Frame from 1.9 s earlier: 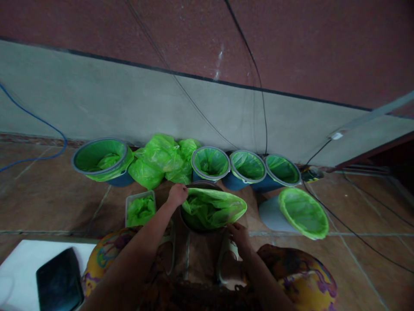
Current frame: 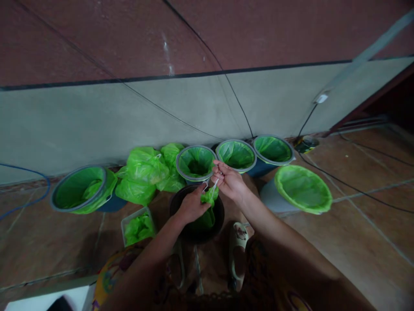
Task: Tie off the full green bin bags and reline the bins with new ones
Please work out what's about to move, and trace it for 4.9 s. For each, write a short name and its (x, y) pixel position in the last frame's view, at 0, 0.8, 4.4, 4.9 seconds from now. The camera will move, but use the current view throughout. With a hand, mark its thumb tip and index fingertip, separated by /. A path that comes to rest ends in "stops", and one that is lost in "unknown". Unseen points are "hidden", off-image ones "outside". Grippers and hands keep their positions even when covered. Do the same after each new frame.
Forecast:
full green drawstring bin bag: (204, 212) (198, 206) hidden hidden
roll of green bin bags: hidden hidden (142, 306) (145, 282)
new green bin bag: hidden hidden (192, 300) (271, 243)
left hand: (209, 204)/(206, 184) (191, 190)/(192, 192) (123, 295)/(152, 283) (127, 289)/(145, 267)
right hand: (216, 162)/(216, 162) (209, 188)/(209, 183) (203, 285)/(199, 250) (362, 216)/(350, 216)

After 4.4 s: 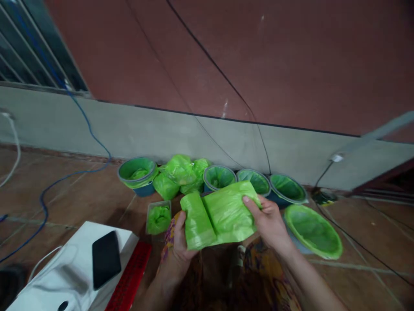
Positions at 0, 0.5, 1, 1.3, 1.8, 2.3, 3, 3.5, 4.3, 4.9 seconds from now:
roll of green bin bags: (197, 221) (188, 224) (180, 234) (179, 235) (183, 234) (223, 264) (219, 265) stops
new green bin bag: (232, 213) (274, 228) (234, 245) (233, 246) (226, 243) (244, 247) (247, 251) (243, 251) (243, 250) (247, 254)
left hand: (190, 211)/(203, 214) (180, 221)/(187, 218) (186, 235)/(187, 226) (186, 228)/(184, 224) (195, 229)/(181, 208) (229, 257)/(222, 231) (230, 236)/(232, 239) (229, 232)/(231, 238) (228, 230)/(230, 235) (237, 246)/(230, 245)
right hand: (243, 198)/(237, 197) (328, 210)/(325, 215) (273, 225)/(273, 220) (199, 216)/(200, 215) (205, 221)/(205, 223) (238, 233)/(236, 233) (240, 233)/(238, 234) (232, 231)/(233, 236) (236, 224)/(231, 226) (240, 245)/(241, 245)

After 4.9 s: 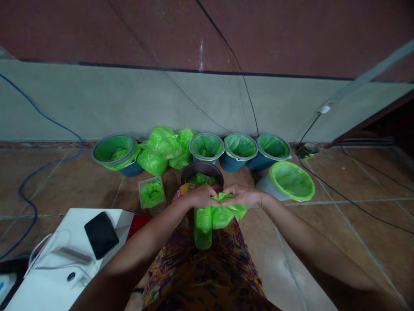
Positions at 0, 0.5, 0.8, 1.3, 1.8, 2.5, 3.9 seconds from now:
roll of green bin bags: (203, 226) (202, 227) (202, 229) (202, 230) (201, 232) (202, 235) (203, 238)
left hand: (219, 207)/(213, 207) (215, 204)/(216, 206) (214, 204)/(218, 205) (219, 214)/(218, 214) (215, 212)/(216, 212) (218, 222)/(219, 223) (220, 225)/(217, 226)
right hand: (221, 206)/(223, 206) (221, 204)/(222, 205) (224, 203)/(221, 202) (224, 215)/(225, 213) (228, 212)/(228, 213) (224, 214)/(222, 214) (220, 226)/(224, 226)

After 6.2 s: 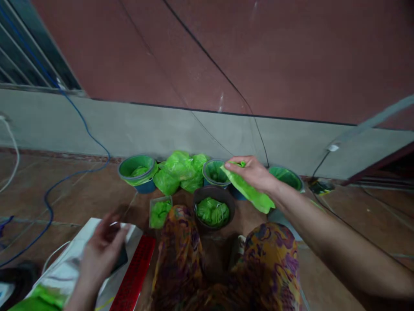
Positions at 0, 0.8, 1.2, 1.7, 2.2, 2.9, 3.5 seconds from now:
new green bin bag: (250, 192) (231, 184) (232, 198) (232, 195) (239, 206) (236, 215) (235, 220)
left hand: (152, 224)/(140, 207) (219, 192)/(222, 189) (217, 197)/(218, 197) (208, 195)/(206, 196) (237, 202)/(232, 204) (233, 203)/(233, 204) (240, 210)/(236, 212)
right hand: (223, 165)/(227, 172) (266, 166)/(251, 171) (243, 193)/(240, 193) (250, 192)/(259, 204) (233, 208)/(232, 202) (235, 208)/(234, 208) (235, 213)/(237, 218)

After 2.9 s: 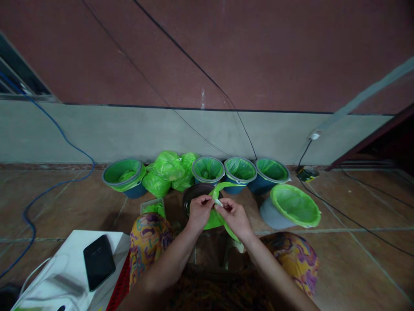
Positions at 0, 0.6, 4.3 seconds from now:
new green bin bag: (219, 212) (218, 217) (222, 202)
left hand: (215, 200)/(216, 201) (221, 207)/(218, 209) unknown
right hand: (217, 205)/(217, 205) (218, 210)/(220, 214) (262, 222)/(256, 212)

